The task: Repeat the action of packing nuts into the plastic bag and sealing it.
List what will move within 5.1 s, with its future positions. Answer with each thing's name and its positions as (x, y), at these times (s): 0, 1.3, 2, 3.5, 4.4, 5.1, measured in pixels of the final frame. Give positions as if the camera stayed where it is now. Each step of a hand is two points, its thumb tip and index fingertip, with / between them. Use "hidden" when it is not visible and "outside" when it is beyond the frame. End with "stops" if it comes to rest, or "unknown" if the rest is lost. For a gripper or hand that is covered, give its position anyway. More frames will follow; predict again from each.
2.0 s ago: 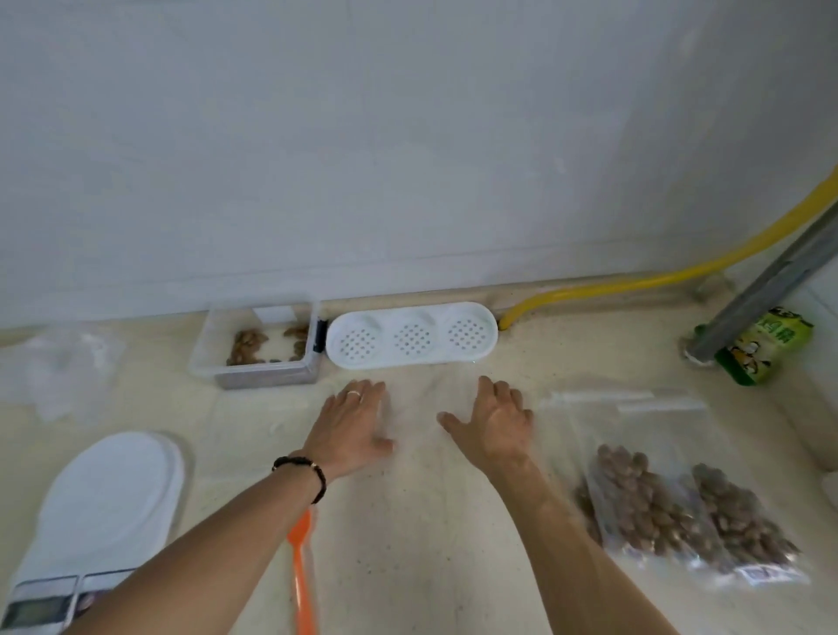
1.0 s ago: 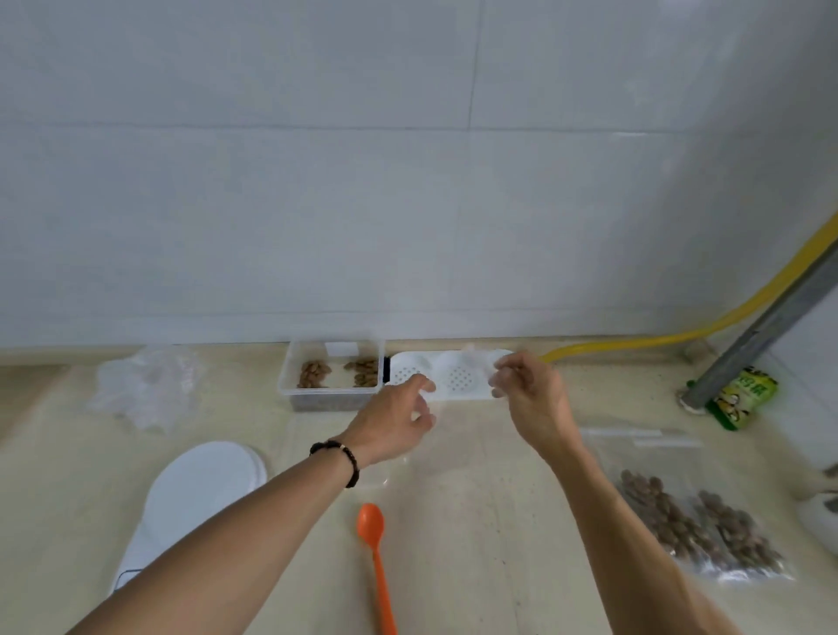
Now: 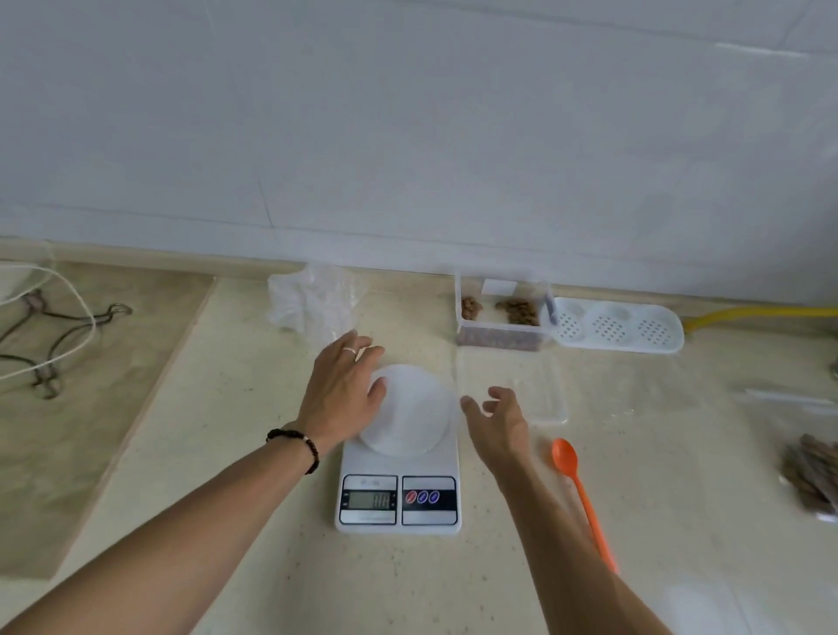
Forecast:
orange plastic spoon: (585, 500) (585, 500) (585, 500) (496, 339) (484, 305) (477, 306)
clear zip plastic bag: (409, 408) (409, 408) (409, 408) (427, 376) (429, 330) (426, 317)
left hand: (378, 383)/(376, 353) (354, 546)/(329, 487) (439, 526)/(427, 474) (425, 345)/(436, 333) (475, 362)/(458, 297) (457, 347)/(448, 290)
right hand: (468, 397)/(491, 390) (433, 544)/(442, 493) (536, 516)/(554, 482) (484, 362)/(479, 366) (463, 326)/(468, 336) (448, 328)/(465, 339)

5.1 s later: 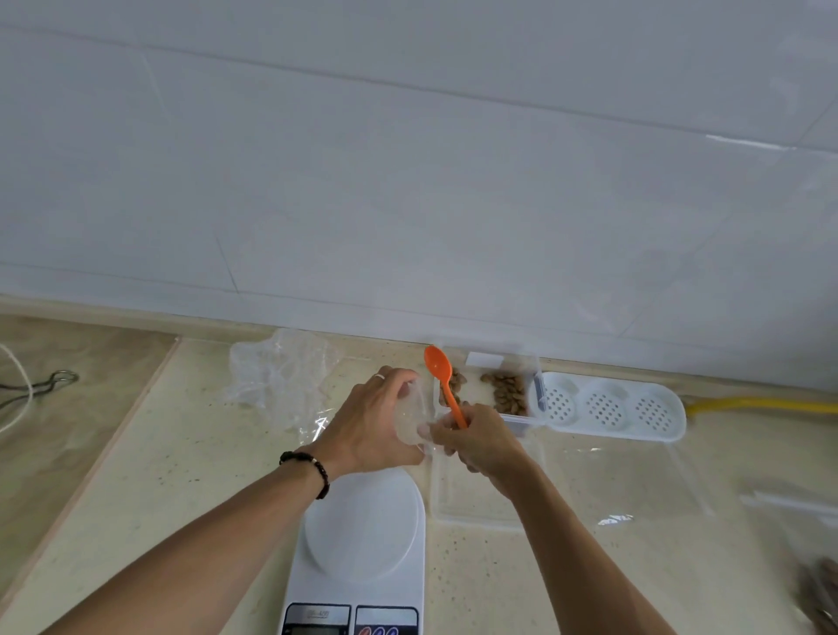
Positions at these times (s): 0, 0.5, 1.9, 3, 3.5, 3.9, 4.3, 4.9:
orange plastic spoon: (453, 403) (508, 384) (537, 370) (532, 401) (517, 391) (526, 369) (539, 361) (496, 397)
clear zip plastic bag: (393, 416) (400, 405) (429, 386) (436, 389) (431, 385) (436, 381) (437, 384) (429, 385)
left hand: (427, 452)/(421, 382) (432, 439)/(422, 378) (462, 405)/(443, 350) (459, 418)/(444, 360) (452, 418)/(439, 353) (456, 407)/(442, 345) (454, 407)/(443, 343) (452, 416)/(441, 357)
right hand: (418, 428)/(437, 442) (514, 397)/(500, 396) (559, 381)/(538, 375) (564, 405)/(546, 418) (544, 424)/(530, 410) (554, 386)/(534, 378) (564, 380)/(543, 374) (519, 408)/(500, 404)

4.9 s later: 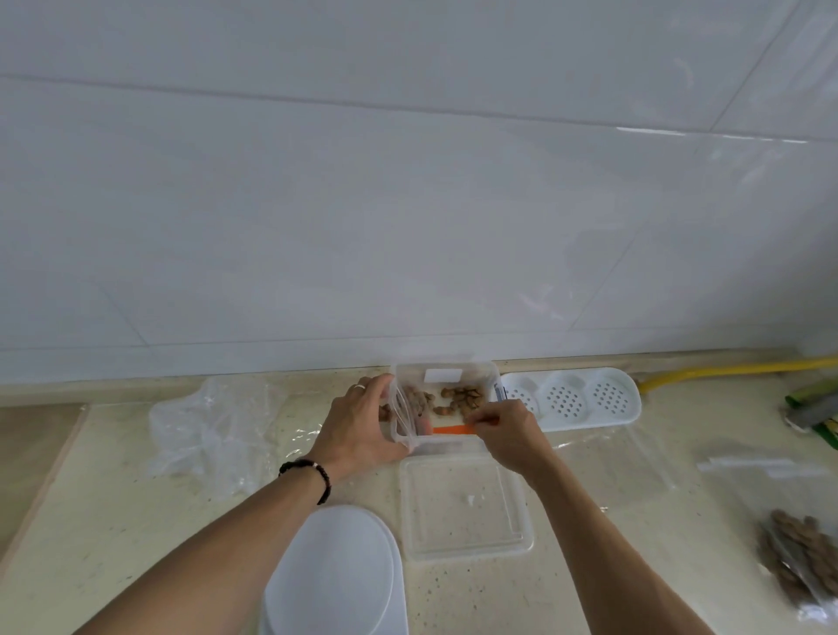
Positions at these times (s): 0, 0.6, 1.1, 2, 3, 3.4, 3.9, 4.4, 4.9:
orange plastic spoon: (456, 429) (488, 402) (460, 396) (452, 415) (463, 396) (515, 361) (595, 549) outside outside
clear zip plastic bag: (386, 414) (388, 409) (395, 411) (389, 410) (400, 406) (417, 393) (542, 586) outside outside
left hand: (414, 446)/(395, 382) (414, 439)/(392, 368) (418, 437)/(396, 366) (427, 430)/(395, 368) (427, 428)/(400, 362) (456, 419)/(409, 339) outside/(530, 510) outside/(541, 574) outside/(453, 520)
right hand: (482, 424)/(462, 422) (520, 418)/(505, 406) (491, 395)/(470, 393) (472, 414)/(453, 410) (495, 397)/(470, 395) (571, 390)/(542, 376) outside/(650, 628) outside (537, 605)/(531, 632)

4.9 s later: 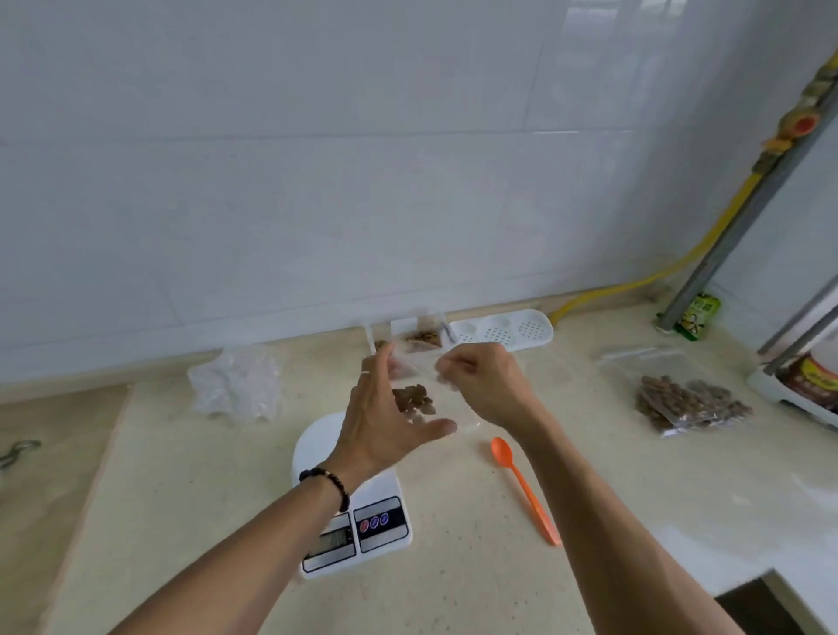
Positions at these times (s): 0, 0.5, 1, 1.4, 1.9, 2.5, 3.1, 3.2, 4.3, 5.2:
clear zip plastic bag: (419, 390) (346, 423) (343, 441) (343, 441) (343, 441) (343, 441) (365, 434) (362, 425) (473, 321) (585, 318)
left hand: (459, 423)/(400, 342) (327, 407)/(328, 410) (306, 427)/(303, 407) (299, 526)/(277, 495) (299, 558)/(272, 523) (341, 454)/(326, 416) (384, 392)/(377, 375) (381, 376)/(374, 365) (459, 267)/(464, 277) (566, 264)/(565, 277)
right hand: (447, 368)/(447, 383) (399, 388)/(394, 396) (397, 406)/(411, 383) (364, 462)/(368, 418) (373, 481)/(377, 433) (415, 431)/(426, 403) (411, 412)/(412, 403) (406, 398)/(408, 389) (497, 264)/(496, 281) (600, 264)/(598, 275)

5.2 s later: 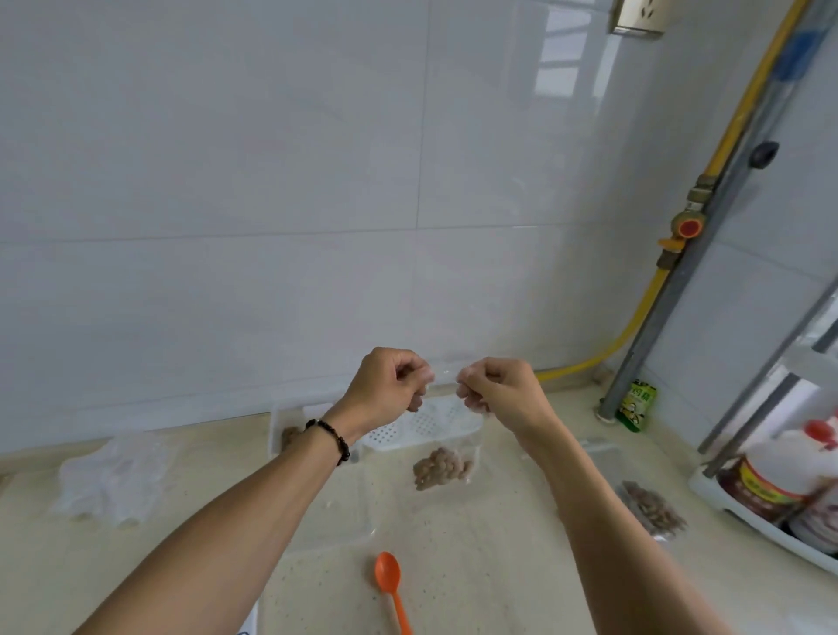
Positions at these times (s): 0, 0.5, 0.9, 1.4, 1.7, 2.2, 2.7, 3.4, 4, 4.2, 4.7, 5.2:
clear zip plastic bag: (443, 432) (579, 469) (633, 487) (626, 494) stops
clear zip plastic bag: (439, 491) (439, 491) (439, 491) (439, 491) (439, 491) (439, 491) (449, 467) (287, 474) (206, 556) (188, 571) stops
left hand: (427, 371)/(428, 384) (542, 404)/(546, 409) (592, 426)/(595, 437) (587, 446)/(576, 424) (542, 454)/(530, 423) (457, 499)/(439, 469) (448, 505)/(446, 469) (230, 483)/(236, 473) (139, 554)/(142, 519) (102, 609)/(98, 576) outside outside
right hand: (462, 372)/(458, 385) (602, 456)/(599, 458) (655, 476)/(646, 471) (642, 474)/(645, 458) (586, 439)/(592, 413) (486, 462)/(494, 443) (483, 449)/(479, 446) (328, 443)/(321, 441) (260, 535)/(281, 522) (262, 567)/(280, 551) outside outside

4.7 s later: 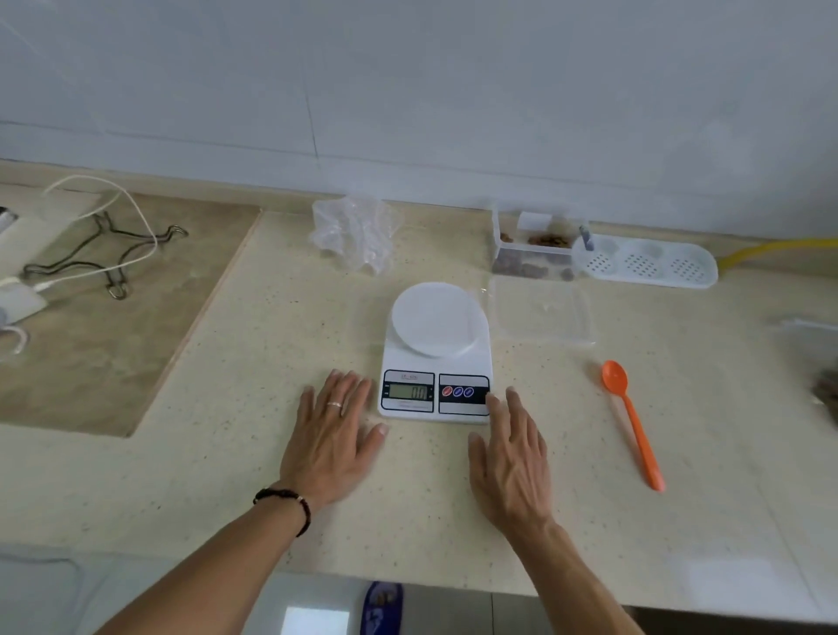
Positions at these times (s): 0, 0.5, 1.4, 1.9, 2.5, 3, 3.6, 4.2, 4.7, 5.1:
orange plastic spoon: (634, 422) (634, 422) (634, 422) (593, 362) (512, 298) (522, 259) (537, 239) (565, 225) (579, 229) (542, 242)
clear zip plastic bag: (426, 314) (426, 314) (426, 314) (426, 314) (426, 314) (453, 282) (495, 264) (482, 233) (502, 225) (500, 227)
left hand: (381, 422)/(365, 377) (382, 425)/(370, 380) (467, 408)/(456, 366) (479, 350)/(468, 320) (450, 293)/(436, 266) (472, 255)/(477, 252) (535, 281)/(517, 217) (508, 252)/(488, 213) (513, 246)/(506, 211) (510, 245)/(506, 208)
right hand: (479, 434)/(494, 398) (467, 430)/(477, 392) (591, 428)/(609, 406) (610, 382)/(597, 369) (492, 312)/(491, 311) (503, 277)/(496, 275) (519, 254)/(525, 261) (578, 236)/(565, 234) (598, 232)/(584, 232) (565, 244)/(550, 238)

